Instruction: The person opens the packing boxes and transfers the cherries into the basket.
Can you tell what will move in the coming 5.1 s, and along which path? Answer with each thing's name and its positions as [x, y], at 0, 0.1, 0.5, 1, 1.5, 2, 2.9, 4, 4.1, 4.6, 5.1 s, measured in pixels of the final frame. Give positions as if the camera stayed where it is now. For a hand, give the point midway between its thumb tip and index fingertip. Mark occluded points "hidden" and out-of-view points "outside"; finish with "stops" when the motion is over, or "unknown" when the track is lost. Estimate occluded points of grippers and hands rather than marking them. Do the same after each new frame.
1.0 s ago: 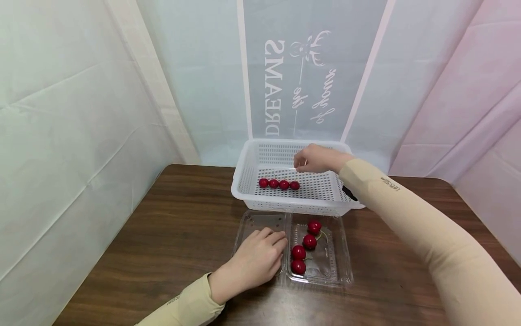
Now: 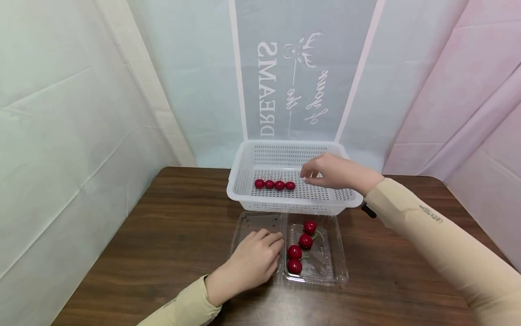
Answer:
right hand: [308, 183] [310, 184] [312, 191] [315, 205] [317, 221] [314, 233] [306, 256] [299, 270] stops

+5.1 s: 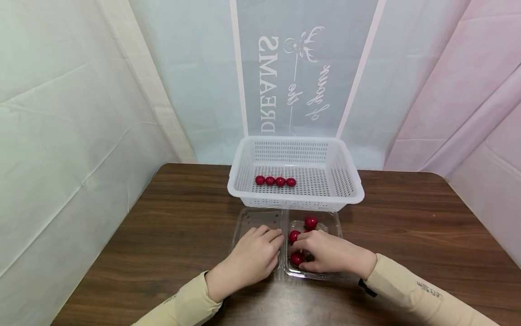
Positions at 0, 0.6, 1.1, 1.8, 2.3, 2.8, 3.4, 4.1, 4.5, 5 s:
red cherry: [296, 259] [304, 248] [310, 241] [315, 227] [314, 216] [313, 205] [308, 191] [303, 181] [300, 177] [299, 171]
right hand: [300, 263] [306, 253] [312, 244] [318, 231] [317, 221] [315, 209] [311, 195] [306, 184] [304, 179] [304, 174]

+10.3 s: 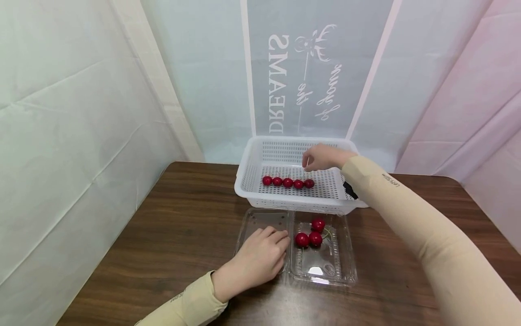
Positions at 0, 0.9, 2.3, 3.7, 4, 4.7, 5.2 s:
right hand: [310, 170] [318, 175] [328, 205] [325, 235] [324, 238] [321, 243] [320, 248]

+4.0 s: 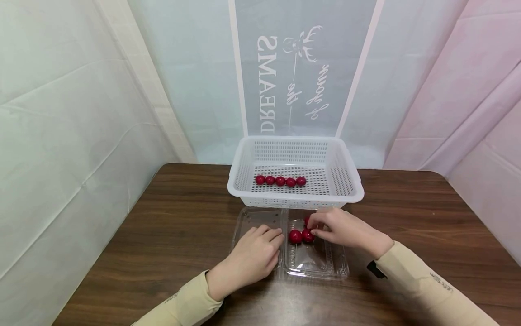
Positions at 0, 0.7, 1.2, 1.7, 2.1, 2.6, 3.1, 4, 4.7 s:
red cherry: [308, 236] [308, 235] [309, 239] [310, 239] [310, 239] [310, 237] [312, 238] [316, 230] [319, 219]
right hand: [316, 233] [313, 239] [312, 243] [312, 244] [312, 244] [312, 240] [312, 242] [316, 233] [321, 224]

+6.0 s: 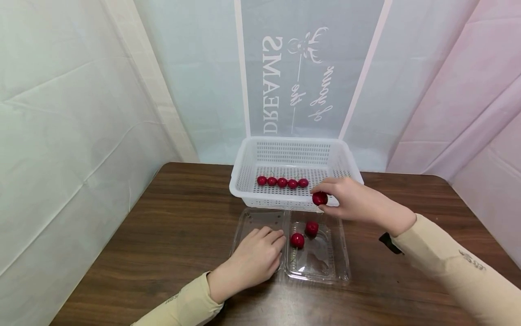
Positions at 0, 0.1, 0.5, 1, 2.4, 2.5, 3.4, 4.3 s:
red cherry: [320, 198] [320, 196] [317, 188] [311, 178] [300, 168] [300, 168] [303, 165] [308, 169]
right hand: [322, 202] [322, 200] [318, 192] [313, 182] [302, 172] [302, 172] [305, 167] [311, 171]

